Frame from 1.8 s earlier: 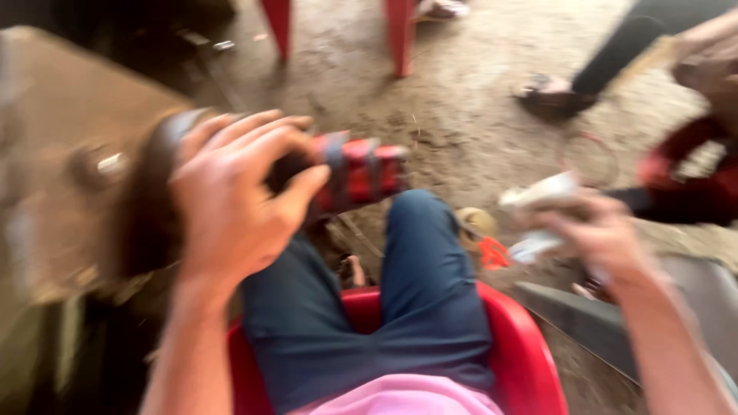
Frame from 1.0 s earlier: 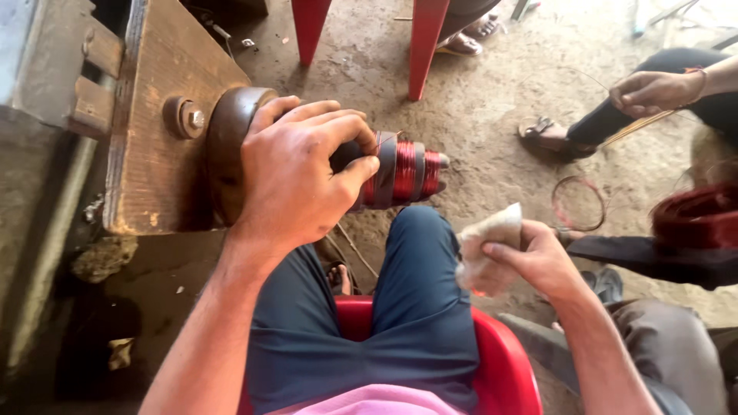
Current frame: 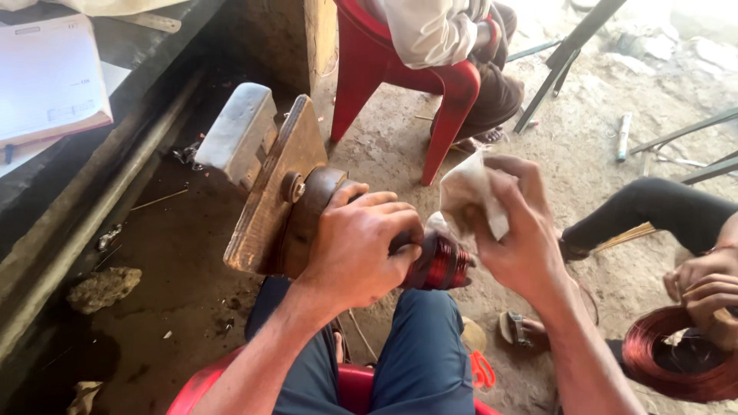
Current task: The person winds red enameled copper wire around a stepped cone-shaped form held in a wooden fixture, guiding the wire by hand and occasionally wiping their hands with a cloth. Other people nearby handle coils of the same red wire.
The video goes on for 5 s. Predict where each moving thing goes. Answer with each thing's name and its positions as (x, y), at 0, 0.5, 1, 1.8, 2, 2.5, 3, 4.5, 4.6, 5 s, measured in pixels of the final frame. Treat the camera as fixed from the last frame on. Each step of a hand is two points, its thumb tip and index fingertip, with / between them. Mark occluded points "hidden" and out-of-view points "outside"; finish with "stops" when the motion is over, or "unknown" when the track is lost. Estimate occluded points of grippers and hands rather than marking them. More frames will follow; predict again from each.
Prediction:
white cloth: (468, 198) (561, 203) (464, 204) (495, 215) (482, 248) (497, 240) (511, 228) hidden hidden hidden
left hand: (418, 250)/(414, 239) (418, 245)/(414, 234) (406, 251)/(408, 234) (386, 243)/(382, 231) (390, 242)/(388, 228) (407, 243)/(407, 231) (409, 246)/(408, 235) (387, 215)/(385, 211) (378, 222)/(372, 216) (372, 228)/(375, 213)
right hand: (474, 214)/(478, 176) (544, 185)/outside (504, 205)/(565, 143) (509, 241)/(511, 198) (499, 253)/(493, 220) (525, 266)/(498, 223) (529, 244)/(528, 193) unknown

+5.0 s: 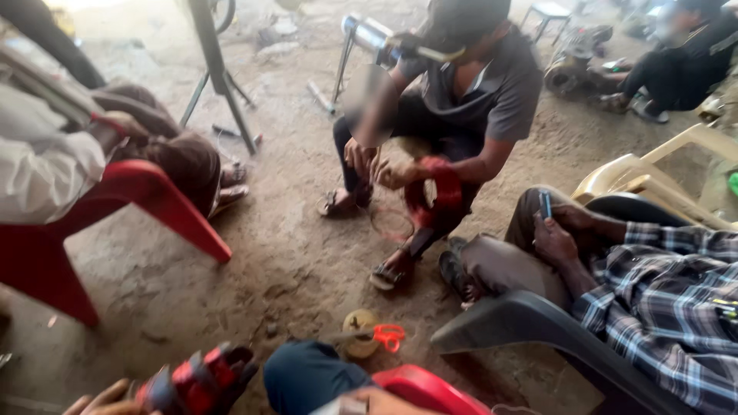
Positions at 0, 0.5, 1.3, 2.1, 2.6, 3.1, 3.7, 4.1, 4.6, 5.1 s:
white cloth: hidden (338, 387) (340, 410) outside (357, 411) outside (359, 404) (352, 402) (358, 373) (293, 255)
left hand: (165, 392)/(151, 378) (170, 402)/(158, 402) (167, 400)/(155, 406) (172, 398)/(158, 405) (171, 399)/(155, 404) outside outside outside outside (172, 414)/(158, 407)
right hand: (337, 403)/(327, 392) (338, 393)/(329, 374) outside/(335, 387) (350, 406)/(363, 394) (364, 387)/(367, 379) outside/(376, 411) (373, 387)/(376, 373) (355, 396)/(346, 363) (357, 371)/(342, 362) (301, 274)/(296, 255)

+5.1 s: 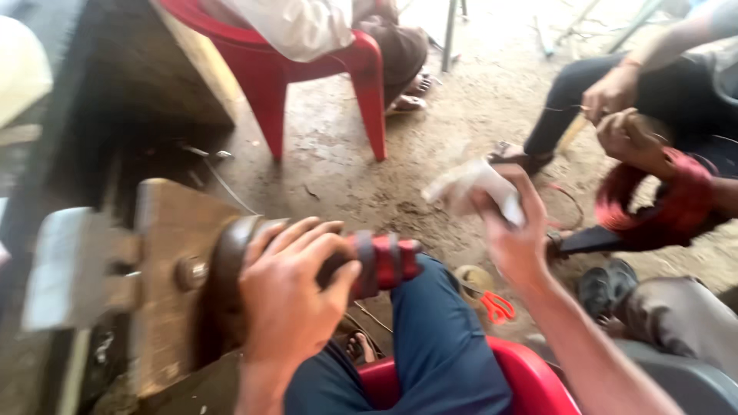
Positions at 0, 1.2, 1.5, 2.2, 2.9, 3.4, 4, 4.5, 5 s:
white cloth: (475, 188) (449, 267) (467, 311) (401, 166) (413, 325) (392, 206) (376, 265) (382, 226) (389, 184)
red copper wire strand: hidden (401, 261) (408, 269) (388, 212) (372, 285) hidden hidden hidden hidden
left hand: (352, 263)/(345, 251) (379, 268)/(373, 264) (369, 266)/(363, 262) (386, 305)/(355, 229) (344, 271)/(331, 189) (351, 291)/(344, 215) (343, 284)/(333, 212) (342, 297)/(330, 217) (351, 292)/(341, 213)
right hand: (471, 209)/(480, 190) (439, 280)/(428, 268) (466, 263)/(446, 285) (412, 162)/(399, 169) (420, 320)/(412, 319) (398, 210)/(390, 205) (395, 264)/(390, 260) (392, 268)/(377, 262) (413, 184)/(408, 194)

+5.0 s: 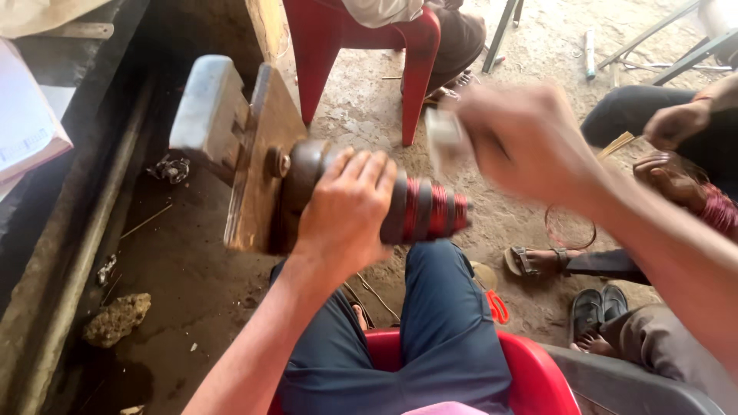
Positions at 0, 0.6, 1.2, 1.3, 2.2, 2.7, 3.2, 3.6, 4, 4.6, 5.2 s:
white cloth: (447, 141) (393, 310) (391, 284) (391, 281) (381, 276) (388, 168) (387, 259) (396, 262) (402, 263) (390, 258) (400, 250)
left hand: (381, 242)/(391, 163) (368, 224)/(373, 151) (360, 236)/(369, 166) (359, 228)/(361, 155) (352, 231)/(352, 158) (366, 236)/(371, 164) (359, 238)/(365, 160) (363, 231)/(371, 154) (365, 231)/(372, 154) (366, 237)/(385, 155) (388, 256)/(383, 187)
right hand: (470, 145)/(464, 153) (415, 307)/(416, 305) (402, 222)/(397, 214) (390, 282)/(392, 274) (396, 279)/(389, 273) (401, 182)/(409, 169) (386, 262)/(395, 260) (404, 270)/(403, 263) (406, 267)/(409, 262) (393, 268)/(396, 260) (377, 248)/(379, 239)

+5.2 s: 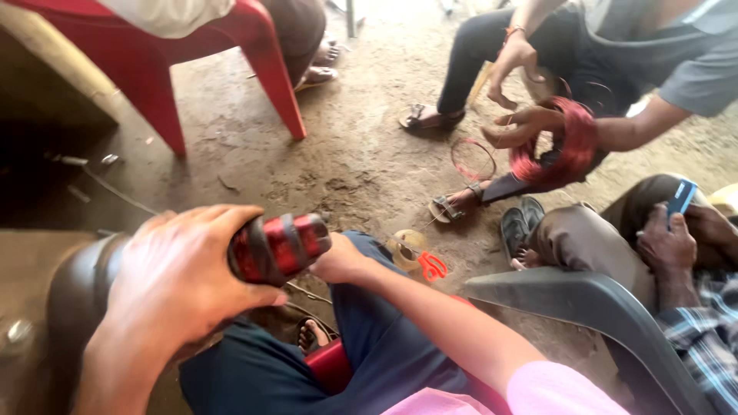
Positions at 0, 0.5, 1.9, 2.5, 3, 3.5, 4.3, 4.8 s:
white cloth: (322, 258) (329, 247) (416, 196) (436, 194) (466, 156) (483, 171) (509, 195) (519, 196)
red copper wire strand: hidden hidden (353, 277) (353, 280) (384, 207) (414, 137) (376, 303) (381, 303)
left hand: (279, 301)/(250, 224) (266, 293)/(239, 219) (258, 290)/(239, 222) (255, 291)/(231, 220) (258, 295)/(234, 220) (216, 280)/(209, 220) (260, 293)/(234, 221) (260, 295)/(234, 220)
right hand: (297, 267)/(296, 256) (326, 232)/(317, 235) (416, 167)/(409, 168) (435, 164)/(433, 165) (466, 123)/(484, 109) (411, 69)/(433, 68) (510, 162)/(505, 168) (529, 164)/(528, 172)

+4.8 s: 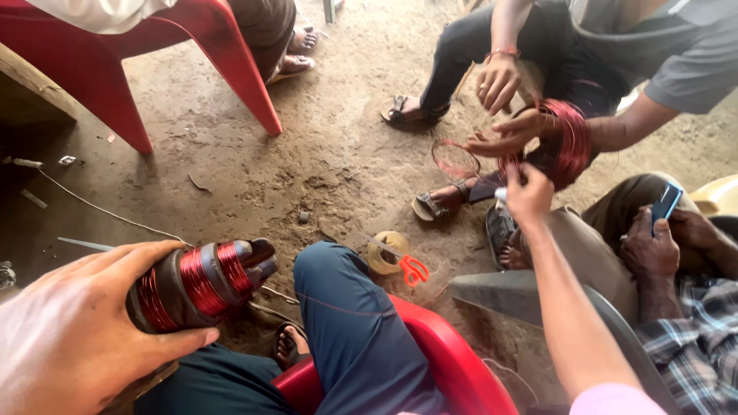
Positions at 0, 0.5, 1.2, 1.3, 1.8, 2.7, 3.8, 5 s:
white cloth: (502, 198) (495, 207) (505, 166) (508, 157) (518, 124) (530, 108) (450, 170) hidden
red copper wire strand: (360, 311) (359, 308) (352, 290) (354, 287) (368, 273) (416, 233) hidden (390, 194)
left hand: (210, 333)/(181, 246) (212, 329)/(176, 249) (219, 323)/(183, 245) (221, 323)/(189, 247) (226, 323)/(198, 251) (225, 322)/(197, 247) (225, 320)/(193, 247) (223, 287)/(186, 228)
right hand: (512, 164)/(511, 173) (497, 175)/(501, 177) (511, 113)/(498, 144) (504, 110)/(497, 123) (503, 79)/(491, 74) (516, 75)/(521, 88) (458, 130)/(449, 134) outside

